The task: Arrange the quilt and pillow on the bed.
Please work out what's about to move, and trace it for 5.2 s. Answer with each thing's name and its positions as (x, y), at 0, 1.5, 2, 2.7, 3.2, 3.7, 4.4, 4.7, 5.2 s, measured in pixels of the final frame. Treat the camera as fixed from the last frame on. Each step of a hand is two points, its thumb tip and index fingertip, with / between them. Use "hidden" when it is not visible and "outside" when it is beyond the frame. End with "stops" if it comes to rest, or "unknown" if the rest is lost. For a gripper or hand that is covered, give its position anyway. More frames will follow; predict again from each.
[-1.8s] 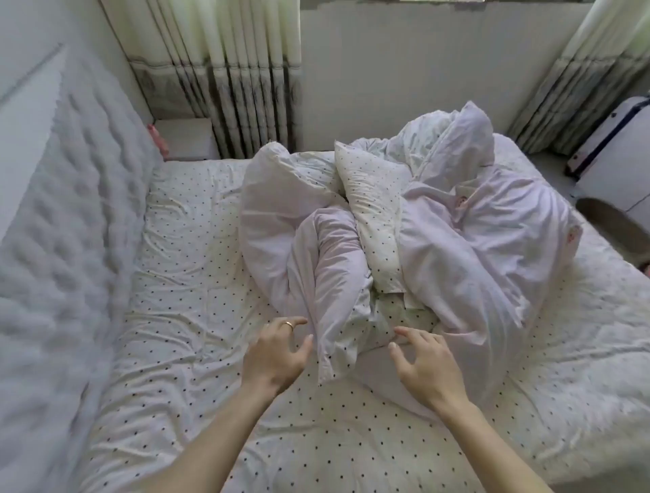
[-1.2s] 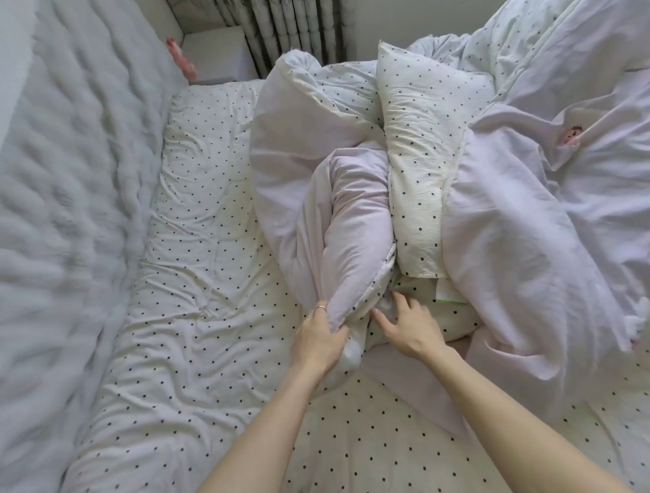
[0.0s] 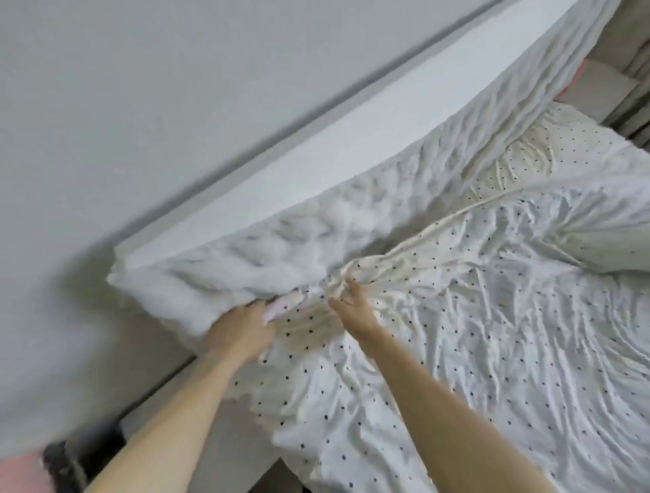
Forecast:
white polka-dot quilt with pale pink underside: (487, 325) (550, 256) (502, 226) (489, 326) (521, 402) (494, 431) (442, 385) (410, 355) (466, 379)
left hand: (263, 321)/(268, 312) (441, 251)/(425, 247) (390, 239)/(389, 223) (331, 323)/(332, 304) (279, 405)/(249, 399) (255, 352)/(239, 364) (277, 352)/(266, 338) (245, 361)/(252, 344) (331, 382)/(337, 353)
right hand: (331, 297)/(344, 286) (467, 217)/(485, 237) (427, 195)/(440, 199) (388, 377)/(410, 346) outside outside (332, 371)/(341, 377) (282, 359)/(300, 336) (392, 464)/(420, 435)

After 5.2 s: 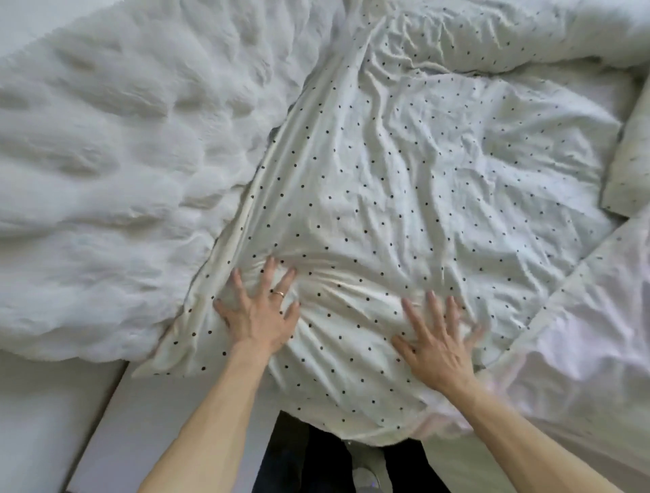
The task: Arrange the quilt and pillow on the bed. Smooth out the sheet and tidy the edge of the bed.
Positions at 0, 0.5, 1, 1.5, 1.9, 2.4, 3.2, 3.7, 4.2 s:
white polka-dot quilt with pale pink underside: (437, 213) (501, 234) (616, 271) (638, 312) (583, 293) outside outside outside outside
left hand: (297, 300)/(290, 267) (470, 324)/(470, 302) outside/(636, 388) (592, 405)/(619, 388) (536, 372)/(574, 360) outside outside outside outside
right hand: (394, 340)/(408, 300) (568, 356)/(571, 352) outside (619, 441)/outside (574, 435)/(606, 437) outside outside outside outside

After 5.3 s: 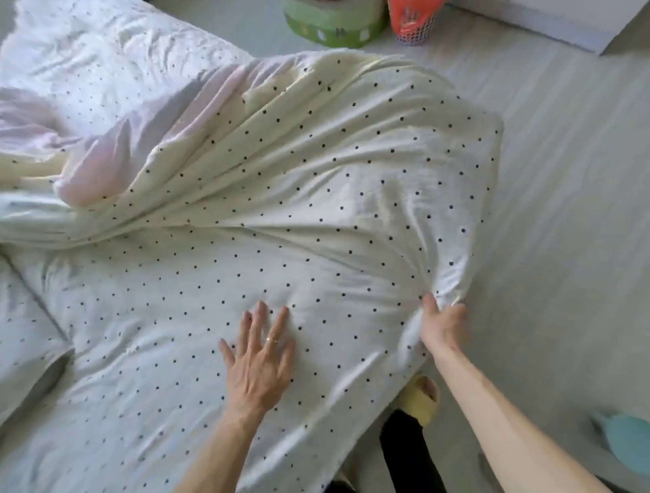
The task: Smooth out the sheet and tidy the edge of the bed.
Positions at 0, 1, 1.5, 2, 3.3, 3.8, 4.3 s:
white polka-dot quilt with pale pink underside: (244, 254) (175, 292) (239, 219) (222, 200) (274, 201) (219, 159) (170, 194)
left hand: (289, 340)/(280, 307) (240, 389)/(238, 373) (369, 189)/(355, 159) (386, 164)/(371, 159) (436, 182)/(404, 171) (319, 120)/(298, 137) (257, 133)/(237, 143)
right hand: (430, 295)/(453, 309) (308, 349)/(290, 310) (414, 156)/(423, 126) (414, 94)/(431, 50) (507, 138)/(473, 139) (390, 41)/(356, 30) (256, 101)/(209, 82)

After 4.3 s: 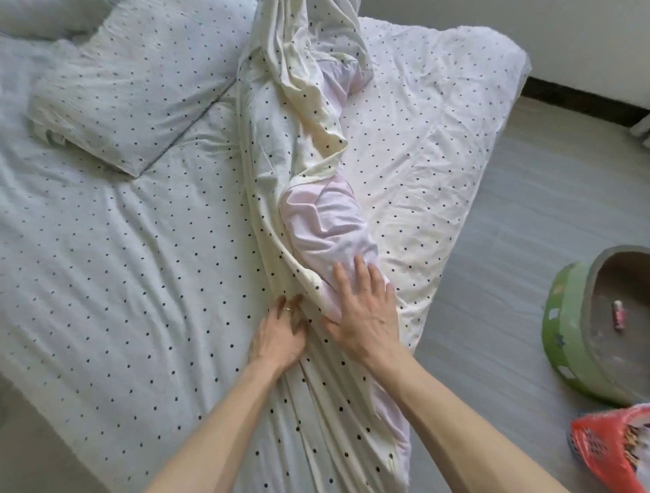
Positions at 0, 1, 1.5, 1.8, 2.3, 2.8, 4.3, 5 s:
white polka-dot quilt with pale pink underside: (203, 264) (298, 260) (320, 258) (317, 265) (322, 274) (315, 292) (254, 334) (282, 205)
left hand: (303, 320)/(299, 296) (343, 361)/(324, 343) (415, 329)/(404, 330) (394, 348)/(377, 339) (433, 355)/(422, 368) (387, 394)/(373, 369) outside/(247, 475) (404, 258)/(387, 239)
right hand: (327, 320)/(342, 266) (421, 333)/(439, 320) (498, 291)/(496, 308) (501, 300)/(491, 319) (446, 328)/(446, 350) (438, 358)/(456, 332) outside/(345, 420) (447, 200)/(461, 169)

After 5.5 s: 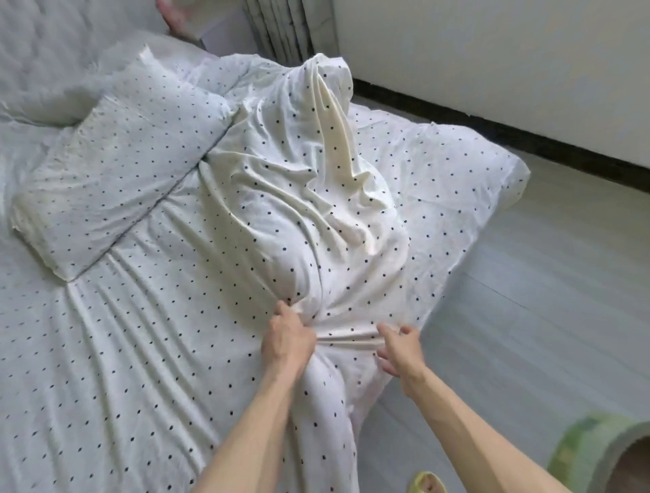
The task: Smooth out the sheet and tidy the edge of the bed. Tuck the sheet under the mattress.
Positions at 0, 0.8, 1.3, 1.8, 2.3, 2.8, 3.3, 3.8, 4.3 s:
white polka-dot quilt with pale pink underside: (213, 285) (159, 252) (169, 221) (248, 196) (234, 192) (259, 161) (263, 194) (244, 194) (270, 221)
left hand: (300, 328)/(285, 312) (259, 344)/(258, 334) (243, 217)/(219, 207) (371, 268)/(329, 250) (316, 228)/(324, 228) (371, 230)/(343, 223) (342, 274)/(341, 264) (377, 267)/(390, 251) (412, 348)/(357, 324)
right hand: (376, 321)/(398, 328) (294, 233)/(307, 246) (303, 207)/(311, 208) (426, 244)/(455, 228) (411, 164)/(401, 206) (481, 99)/(510, 76) (418, 212)/(424, 245) (435, 189)/(461, 182) (421, 245)/(410, 251)

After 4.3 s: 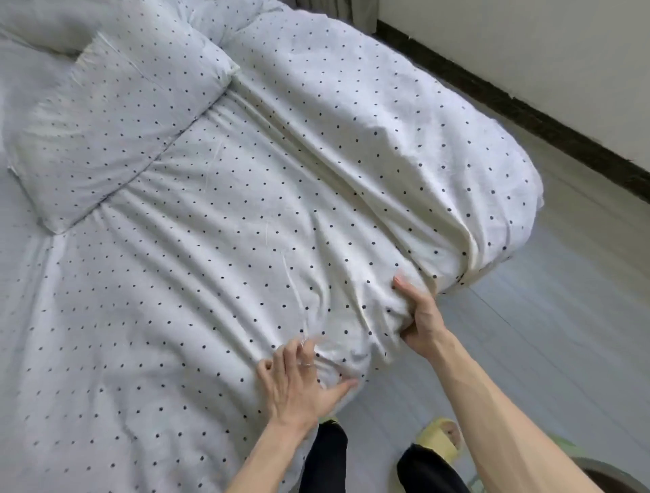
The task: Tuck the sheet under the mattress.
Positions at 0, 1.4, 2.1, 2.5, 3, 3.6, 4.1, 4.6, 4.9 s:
white polka-dot quilt with pale pink underside: (234, 234) (239, 275) (222, 264) (234, 247) (300, 174) (361, 129) (447, 75) (410, 128) (434, 121)
left hand: (354, 383)/(310, 344) (356, 394)/(344, 361) (272, 376)/(274, 341) (272, 377)/(279, 347) (413, 248)/(414, 219) (469, 181)/(446, 183) (610, 75)/(608, 88) (538, 151)/(514, 149) (561, 179)/(558, 171)
right hand: (389, 280)/(379, 282) (439, 287)/(444, 292) (365, 415)/(390, 411) (330, 398)/(362, 388) (546, 259)/(520, 272) (502, 185)/(487, 204) (641, 165)/outside (564, 174)/(552, 190) (585, 195)/(584, 195)

